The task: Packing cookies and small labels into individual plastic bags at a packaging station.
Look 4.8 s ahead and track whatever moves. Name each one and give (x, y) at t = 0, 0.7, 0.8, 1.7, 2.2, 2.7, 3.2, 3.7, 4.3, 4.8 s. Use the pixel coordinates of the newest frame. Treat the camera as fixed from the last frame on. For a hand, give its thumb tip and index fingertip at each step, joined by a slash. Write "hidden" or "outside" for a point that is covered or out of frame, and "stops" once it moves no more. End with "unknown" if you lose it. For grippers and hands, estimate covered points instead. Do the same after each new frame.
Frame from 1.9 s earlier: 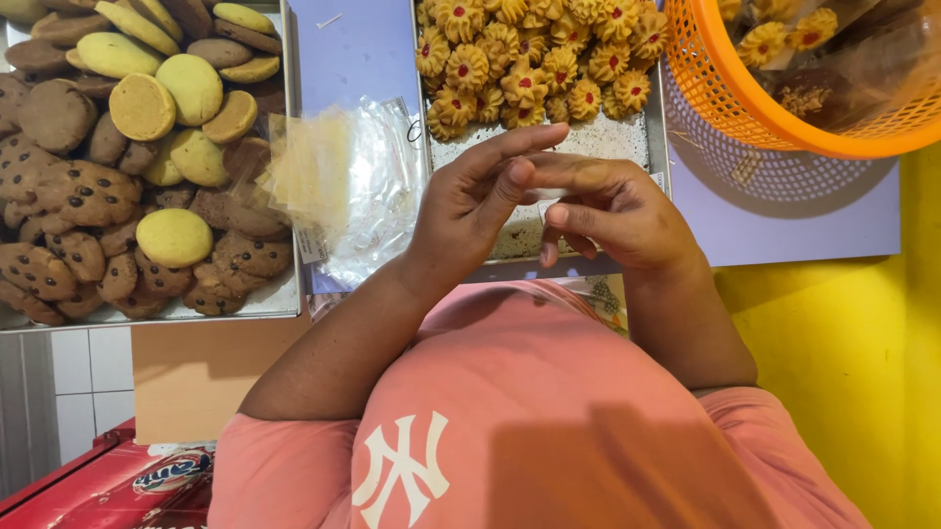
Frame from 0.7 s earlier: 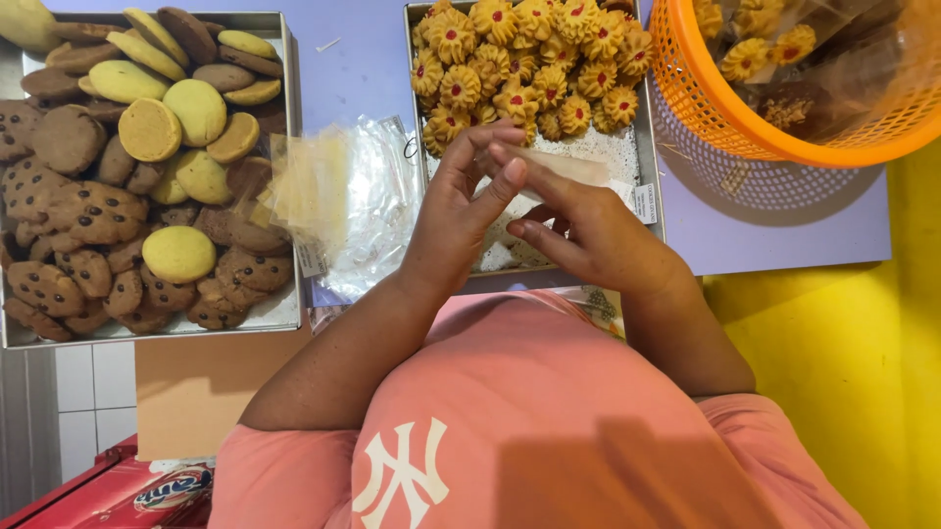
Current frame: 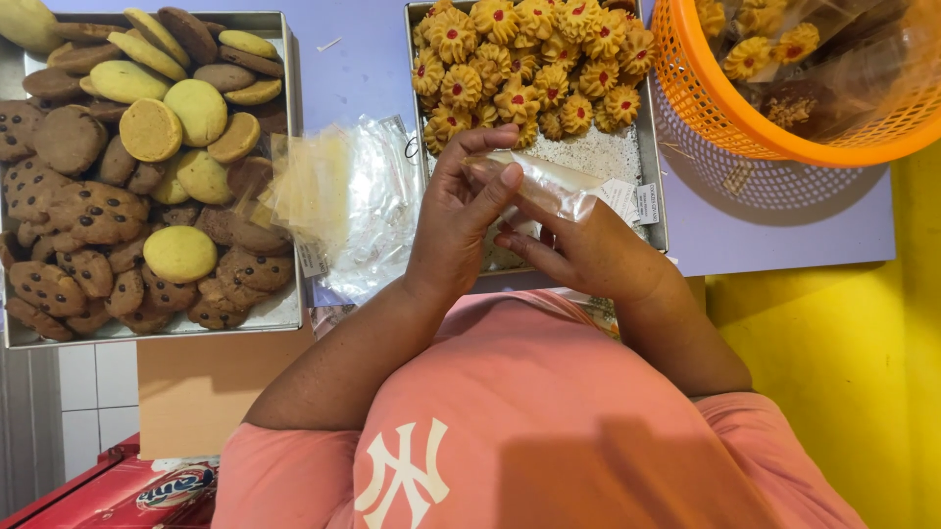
clear plastic bag: (541, 185) (541, 186) (540, 185) (536, 183) (534, 183) (534, 180) (537, 179) (537, 172) (532, 173) (516, 166)
left hand: (512, 166)/(507, 139) (517, 176)/(509, 147) (515, 176)/(507, 149) (503, 170)/(499, 147) (499, 166)/(495, 146) (491, 162)/(490, 143) (494, 163)/(492, 143) (496, 164)/(500, 149) (488, 156)/(491, 148) (468, 148)/(473, 142)
right hand: (488, 230)/(479, 202) (493, 239)/(488, 203) (498, 241)/(491, 205) (501, 243)/(483, 183) (502, 242)/(481, 182) (510, 236)/(486, 180) (513, 229)/(488, 185) (511, 220)/(486, 159) (500, 230)/(474, 180) (503, 221)/(474, 181)

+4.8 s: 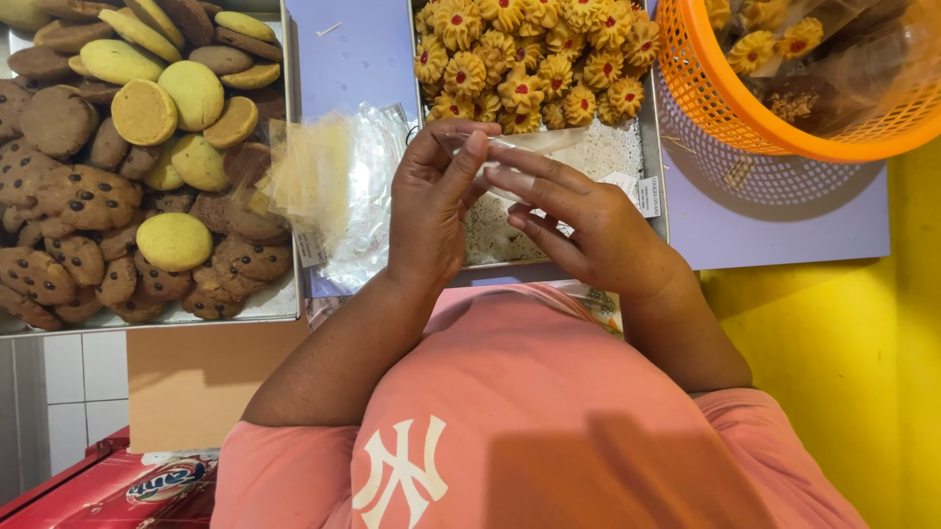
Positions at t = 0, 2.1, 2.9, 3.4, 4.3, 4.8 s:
clear plastic bag: (522, 156) (448, 100) (483, 109) (494, 106) (482, 105) (465, 110)
flower-shaped jam cookie: hidden (524, 32) (479, 122) (467, 148) (465, 135) (452, 128)
left hand: (474, 137)/(478, 131) (369, 92)/(393, 93) (432, 115)/(463, 101) (429, 116)/(475, 110) (432, 119)/(469, 108) (433, 118)/(469, 103)
right hand: (508, 211)/(480, 169) (534, 55)/(555, 41) (518, 122)/(486, 113) (574, 85)/(500, 108) (593, 93)/(499, 116) (562, 95)/(485, 118)

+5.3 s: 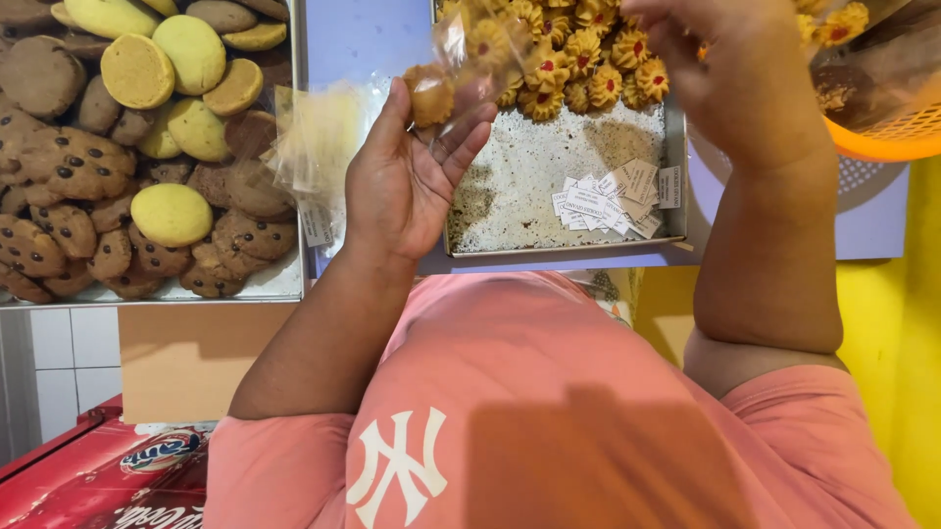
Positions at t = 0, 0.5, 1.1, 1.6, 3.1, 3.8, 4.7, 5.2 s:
clear plastic bag: (466, 68) (475, 69) (513, 88) (518, 104) (513, 95) (512, 105) (518, 117) (514, 116)
flower-shaped jam cookie: (428, 96) (444, 100) (477, 115) (487, 141) (500, 144) (499, 151) stops
flower-shaped jam cookie: hidden hidden (613, 42) (541, 83) (499, 95) (495, 108) (493, 125) (492, 121)
left hand: (399, 85)/(437, 75) (410, 88)/(458, 75) (447, 97)/(485, 86) (440, 114)/(492, 75) (472, 111)/(499, 75) (448, 107)/(503, 78) (455, 108)/(519, 88) (463, 109)/(506, 84)
right hand: (652, 23)/(632, 9) (603, 104)/(621, 79) (638, 33)/(664, 23) (563, 79)/(584, 51) (516, 109)/(521, 62) (518, 106)/(510, 77) (530, 90)/(517, 90) (524, 83)/(517, 83)

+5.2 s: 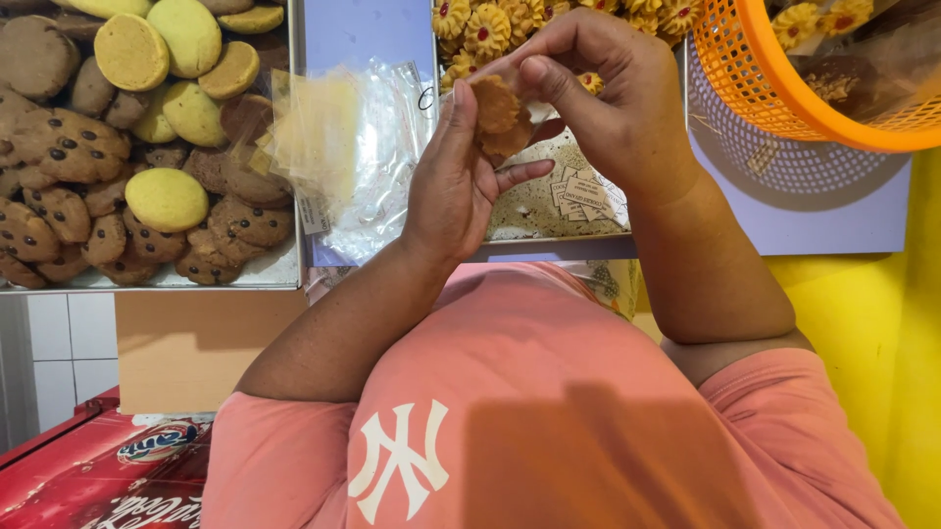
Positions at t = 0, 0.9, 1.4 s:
clear plastic bag: (515, 100) (492, 75) (503, 80)
flower-shaped jam cookie: (506, 138) (474, 124) (485, 130)
flower-shaped jam cookie: (493, 106) (456, 91) (467, 97)
left hand: (463, 92)/(507, 69) (433, 78)/(471, 59) (452, 87)/(481, 67)
right hand: (526, 65)/(519, 65) (604, 183)/(604, 168) (608, 195)/(613, 192)

